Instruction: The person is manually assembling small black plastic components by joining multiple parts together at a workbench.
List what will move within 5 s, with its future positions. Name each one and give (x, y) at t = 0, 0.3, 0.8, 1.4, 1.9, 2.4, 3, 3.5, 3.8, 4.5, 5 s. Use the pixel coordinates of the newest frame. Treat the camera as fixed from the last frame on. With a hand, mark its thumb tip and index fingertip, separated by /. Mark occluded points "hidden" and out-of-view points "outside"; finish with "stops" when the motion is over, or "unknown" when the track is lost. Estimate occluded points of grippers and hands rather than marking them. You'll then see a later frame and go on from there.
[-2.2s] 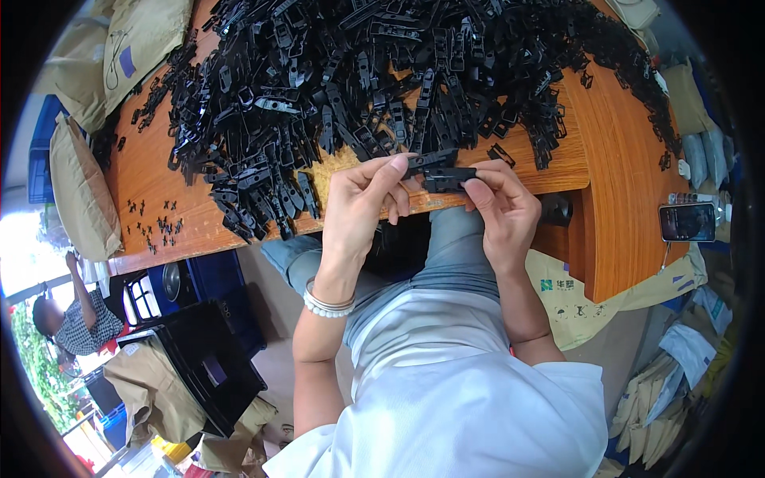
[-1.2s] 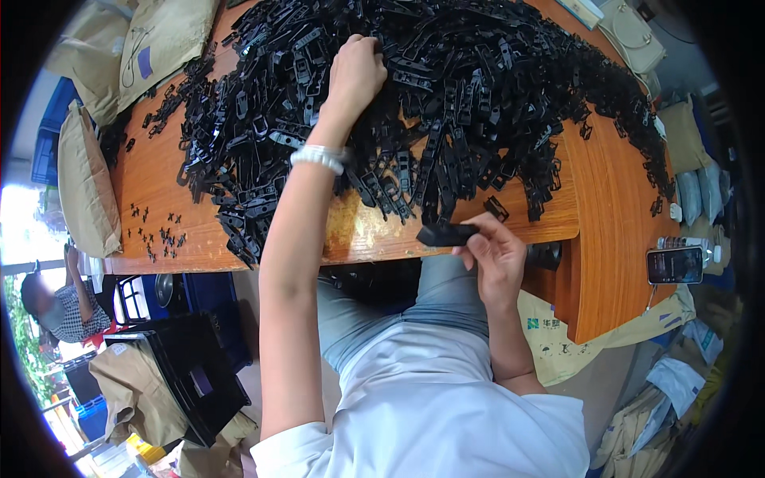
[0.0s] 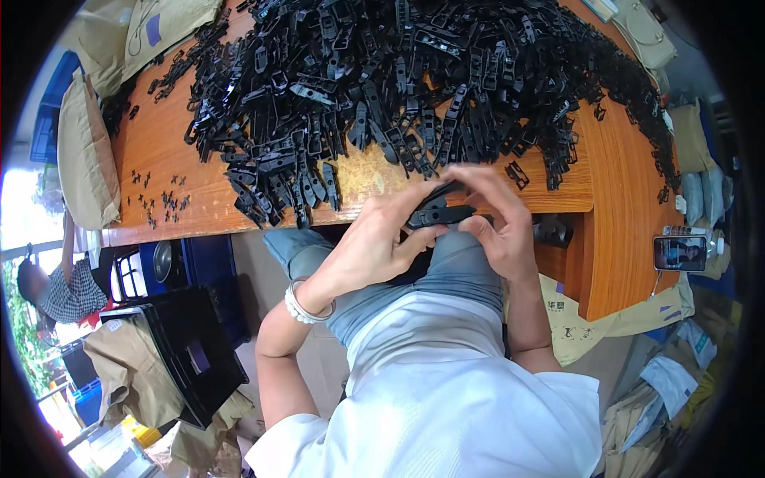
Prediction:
black plastic clip body: (442, 216) (429, 224) hidden hidden hidden hidden hidden hidden hidden hidden hidden
black slotted plastic strip: (440, 192) (430, 213) hidden hidden hidden hidden hidden hidden hidden hidden hidden
black plastic clip body: hidden hidden hidden hidden (408, 183) (463, 207) (451, 194) (441, 199) (443, 197) (475, 189) (459, 212)
small black plastic frame: (518, 176) (518, 176) (518, 176) (518, 176) (481, 192) hidden hidden hidden hidden hidden hidden
black plastic lever piece: hidden hidden hidden hidden hidden hidden (403, 165) (429, 177) (423, 193) (468, 184) (449, 208)
left hand: (438, 230)/(438, 190) (436, 240)/(435, 197) (279, 93)/(281, 88) (259, 89)/(251, 94) (401, 193)/(399, 159) (412, 190)/(419, 168) (380, 170)/(380, 158) (406, 181)/(409, 179) (410, 181)/(416, 207) (460, 168)/(457, 167) (400, 20)/(402, 15)
right hand: (461, 215)/(462, 183) (448, 224)/(448, 191) (427, 241)/(415, 228) (498, 203)/(493, 195) (487, 201)/(489, 189) (467, 227)/(472, 212) (466, 206)/(461, 196) (457, 204)/(452, 197) (458, 204)/(457, 201) (484, 197)/(478, 182) (477, 218)/(472, 206)

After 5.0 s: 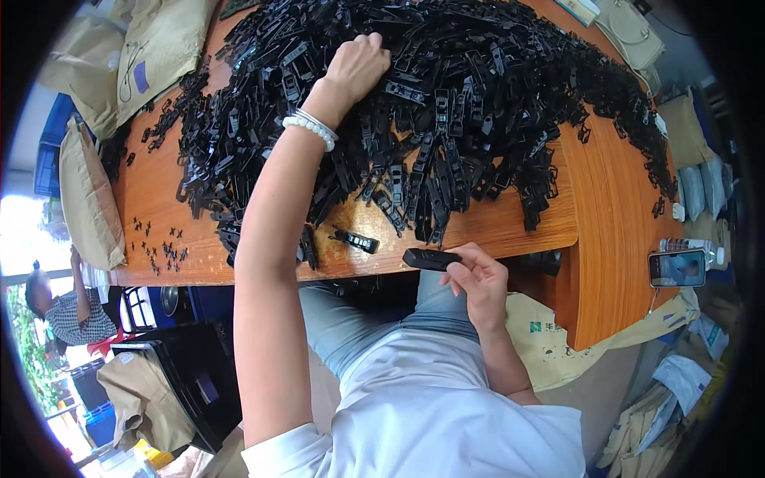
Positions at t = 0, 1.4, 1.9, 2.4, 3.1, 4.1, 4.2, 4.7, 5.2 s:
black plastic clip body: (433, 261) (394, 273) hidden hidden hidden hidden hidden hidden hidden
black plastic lever piece: (422, 257) (382, 274) hidden hidden hidden hidden hidden hidden hidden
black pronged plastic piece: (356, 240) (356, 240) (356, 240) (356, 240) (356, 240) (356, 240) (356, 240) (386, 268) (386, 268)
black plastic clip body: hidden hidden hidden hidden (395, 244) (430, 276) (445, 276) (413, 264) (414, 264)
small black plastic frame: hidden hidden hidden (520, 210) (474, 218) (478, 224) stops
left hand: (369, 59)/(371, 53) (383, 292)/(390, 254) (250, 146)/(246, 143) (302, 188)/(283, 166) (402, 264)/(397, 236) (421, 284)/(422, 253) (403, 276)/(408, 253) (374, 271)/(381, 262) (386, 272)/(395, 269)
right hand: (450, 265)/(446, 253) (412, 275)/(409, 250) (404, 291)/(396, 282) (520, 223)/(529, 214) (490, 218)/(492, 202) (444, 287)/(445, 272) (453, 290)/(454, 275) (434, 265)/(427, 264) (432, 264)/(426, 266)

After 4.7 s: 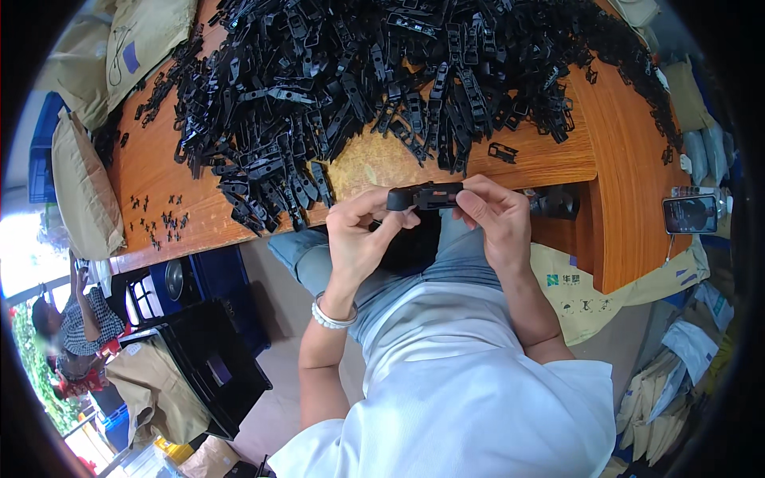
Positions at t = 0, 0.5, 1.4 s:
left hand: (396, 209)/(403, 197) (409, 209)/(418, 206) (413, 68)/(418, 60)
right hand: (462, 195)/(454, 195) (459, 193)/(452, 198) (501, 174)/(487, 162)

